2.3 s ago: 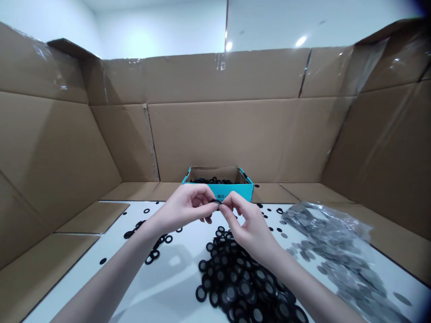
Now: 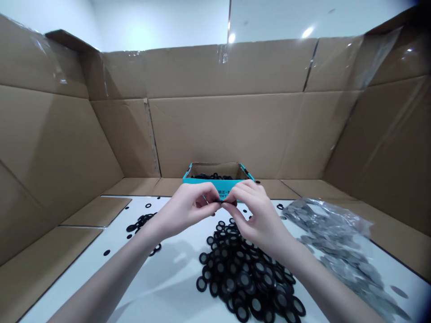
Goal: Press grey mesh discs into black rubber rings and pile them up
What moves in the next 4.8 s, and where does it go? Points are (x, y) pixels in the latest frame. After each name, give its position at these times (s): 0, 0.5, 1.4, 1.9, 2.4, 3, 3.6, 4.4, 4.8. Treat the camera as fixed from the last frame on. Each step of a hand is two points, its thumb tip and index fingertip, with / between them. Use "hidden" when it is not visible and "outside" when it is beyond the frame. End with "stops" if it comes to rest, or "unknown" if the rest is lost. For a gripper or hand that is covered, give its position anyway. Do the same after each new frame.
black rubber ring with grey mesh: (222, 203) (224, 197) (225, 198) (228, 197) (226, 199) (227, 200) (227, 199) (230, 198) (229, 202)
left hand: (220, 205)/(217, 209) (226, 200)/(223, 204) (224, 203)/(231, 196) (229, 200)/(227, 206) (230, 207)/(228, 197) (227, 204)/(225, 208) (227, 204)/(225, 208) (232, 203)/(229, 205) (227, 206)/(228, 209)
right hand: (225, 202)/(229, 211) (229, 198)/(234, 209) (230, 195)/(230, 202) (234, 194)/(235, 202) (229, 195)/(234, 208) (230, 198)/(232, 208) (234, 198)/(235, 209) stops

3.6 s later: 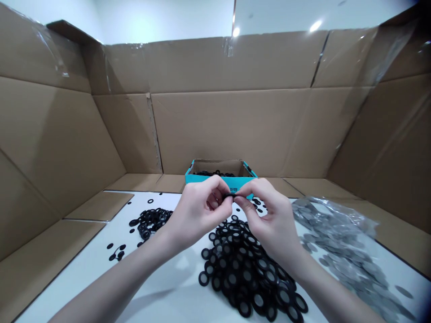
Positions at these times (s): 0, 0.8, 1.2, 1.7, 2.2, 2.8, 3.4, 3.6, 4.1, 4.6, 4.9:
black rubber ring with grey mesh: (233, 196) (236, 194) (234, 198) (236, 195) (233, 202) (234, 194) (230, 197) (230, 198) (241, 227) hidden hidden
left hand: (233, 201)/(230, 204) (238, 199)/(235, 202) (233, 202)/(233, 206) (238, 204)/(241, 192) (228, 202)/(242, 203) (229, 195)/(226, 208) (230, 200)/(233, 196) (224, 197)/(238, 199) (207, 193)/(208, 190) (168, 212)/(166, 209) (170, 212)/(169, 209)
right hand: (240, 194)/(241, 206) (239, 192)/(243, 204) (240, 194)/(242, 207) (239, 190)/(238, 202) (229, 199)/(228, 206) (232, 197)/(236, 202) (228, 196)/(228, 201) (226, 198)/(227, 203) (242, 230)/(239, 227) (236, 204)/(242, 217) (267, 213)/(256, 212)

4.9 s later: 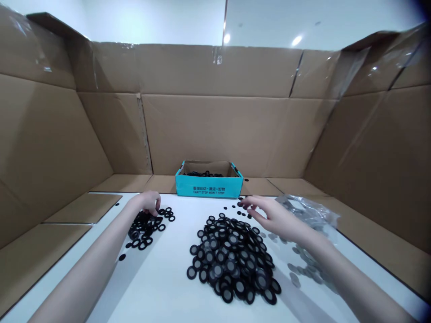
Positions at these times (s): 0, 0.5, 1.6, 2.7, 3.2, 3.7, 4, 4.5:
black rubber ring: hidden hidden (174, 205) (183, 207) (183, 207) (207, 195) (217, 188) (217, 184)
grey mesh disc: hidden hidden hidden (289, 225) (286, 226) (250, 202) (223, 186) (218, 183)
left hand: (159, 213)/(158, 210) (158, 208)/(157, 206) (175, 205)/(174, 206) (188, 208)/(184, 207) (188, 208)/(184, 206) (210, 194)/(209, 192) (216, 190)/(217, 179) (220, 185)/(219, 178)
right hand: (249, 210)/(240, 209) (296, 243)/(292, 242) (289, 226)/(292, 232) (289, 224)/(291, 226) (288, 226)/(286, 224) (252, 201)/(249, 201) (224, 186)/(226, 182) (219, 181)/(218, 185)

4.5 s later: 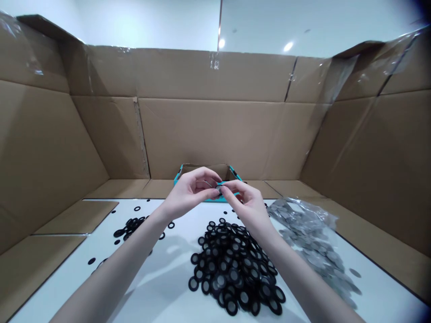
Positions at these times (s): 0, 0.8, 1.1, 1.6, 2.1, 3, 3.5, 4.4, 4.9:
black rubber ring: (220, 190) (221, 194) (219, 198) (218, 196) (224, 194) (223, 202) (220, 197) (225, 197) (228, 194)
left hand: (222, 192)/(221, 185) (220, 195)/(216, 199) (217, 198)/(213, 204) (214, 197)/(213, 203) (224, 196)/(222, 199) (223, 201)/(221, 207) (222, 201)/(219, 205) (228, 201)/(224, 205) (230, 198)/(226, 200)
right hand: (221, 188)/(219, 192) (225, 193)/(227, 202) (223, 197)/(226, 205) (224, 196)/(226, 204) (229, 194)/(227, 200) (226, 201)/(232, 209) (223, 199)/(223, 205) (229, 198)/(232, 206) (231, 194)/(235, 204)

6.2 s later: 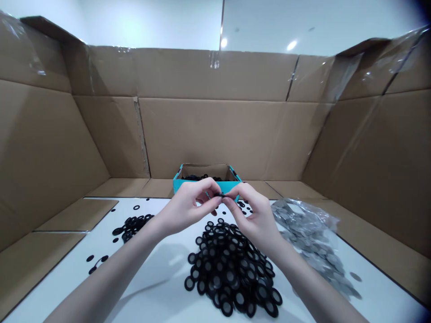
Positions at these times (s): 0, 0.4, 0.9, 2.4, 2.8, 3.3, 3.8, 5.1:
black rubber ring: (223, 196) (221, 201) (220, 198) (218, 200) (219, 200) (220, 206) (219, 207) (222, 217)
left hand: (224, 200)/(220, 203) (221, 204)/(217, 208) (220, 202)/(217, 206) (217, 201)/(216, 206) (225, 213)/(225, 202) (220, 212)/(226, 207) (221, 214)/(225, 204) (214, 203)/(209, 209)
right hand: (225, 197)/(228, 206) (228, 198)/(228, 208) (226, 198)/(228, 210) (222, 202)/(225, 211) (224, 196)/(225, 211) (219, 204)/(217, 210) (217, 203)/(215, 208) (225, 216)/(223, 220)

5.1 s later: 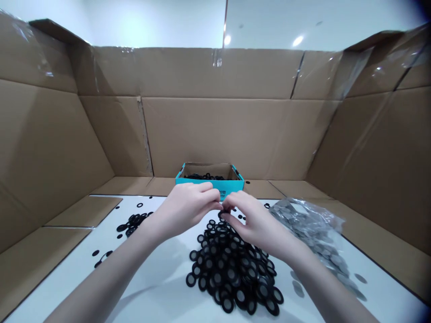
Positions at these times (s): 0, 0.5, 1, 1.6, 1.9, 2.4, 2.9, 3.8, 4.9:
black rubber ring: (223, 214) (228, 238) hidden hidden hidden hidden hidden hidden hidden
black rubber ring: hidden hidden hidden hidden (164, 206) (202, 204) (216, 195) (221, 198) (220, 199)
grey mesh disc: hidden hidden hidden hidden (292, 243) (266, 219) (218, 192) (221, 196) (220, 198)
left hand: (215, 201)/(210, 207) (164, 212)/(160, 210) unknown
right hand: (226, 214)/(224, 218) (232, 243)/(230, 239) (291, 248)/(293, 251) (295, 243)/(289, 243) (297, 243)/(293, 244) (267, 216)/(268, 220) (222, 190)/(221, 194) (223, 199)/(225, 205) (225, 199)/(229, 210)

